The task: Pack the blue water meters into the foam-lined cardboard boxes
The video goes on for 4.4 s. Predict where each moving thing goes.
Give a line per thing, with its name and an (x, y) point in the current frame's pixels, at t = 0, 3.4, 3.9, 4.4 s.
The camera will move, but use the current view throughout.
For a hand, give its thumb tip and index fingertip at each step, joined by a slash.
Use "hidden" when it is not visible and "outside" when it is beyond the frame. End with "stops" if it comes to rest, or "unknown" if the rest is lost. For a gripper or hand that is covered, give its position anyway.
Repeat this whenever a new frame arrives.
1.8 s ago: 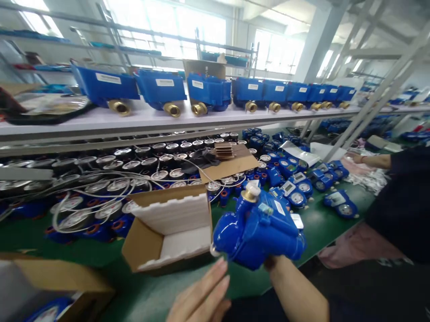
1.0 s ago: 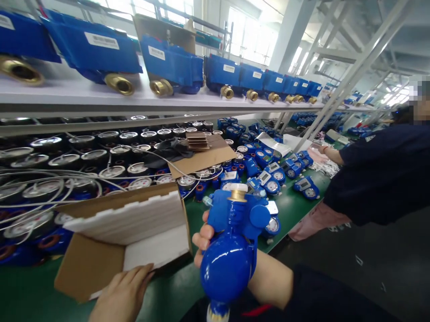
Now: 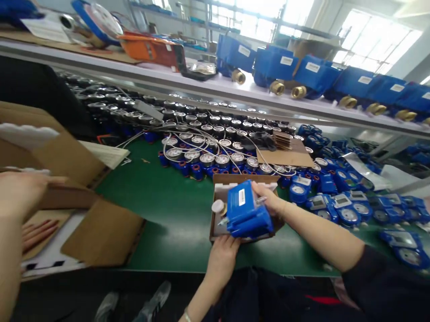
foam-lined cardboard box: (243, 207) (139, 187) stops

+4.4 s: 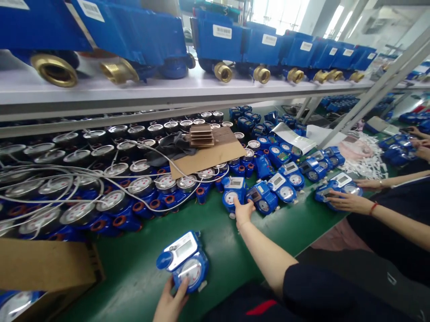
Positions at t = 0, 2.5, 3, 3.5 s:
blue water meter: (184, 263) (188, 274) (193, 267) (206, 283)
blue water meter: (233, 194) (226, 237) stops
right hand: (236, 198)/(249, 198) (185, 279)/(191, 273) (189, 273)/(198, 256) (207, 291)/(209, 275)

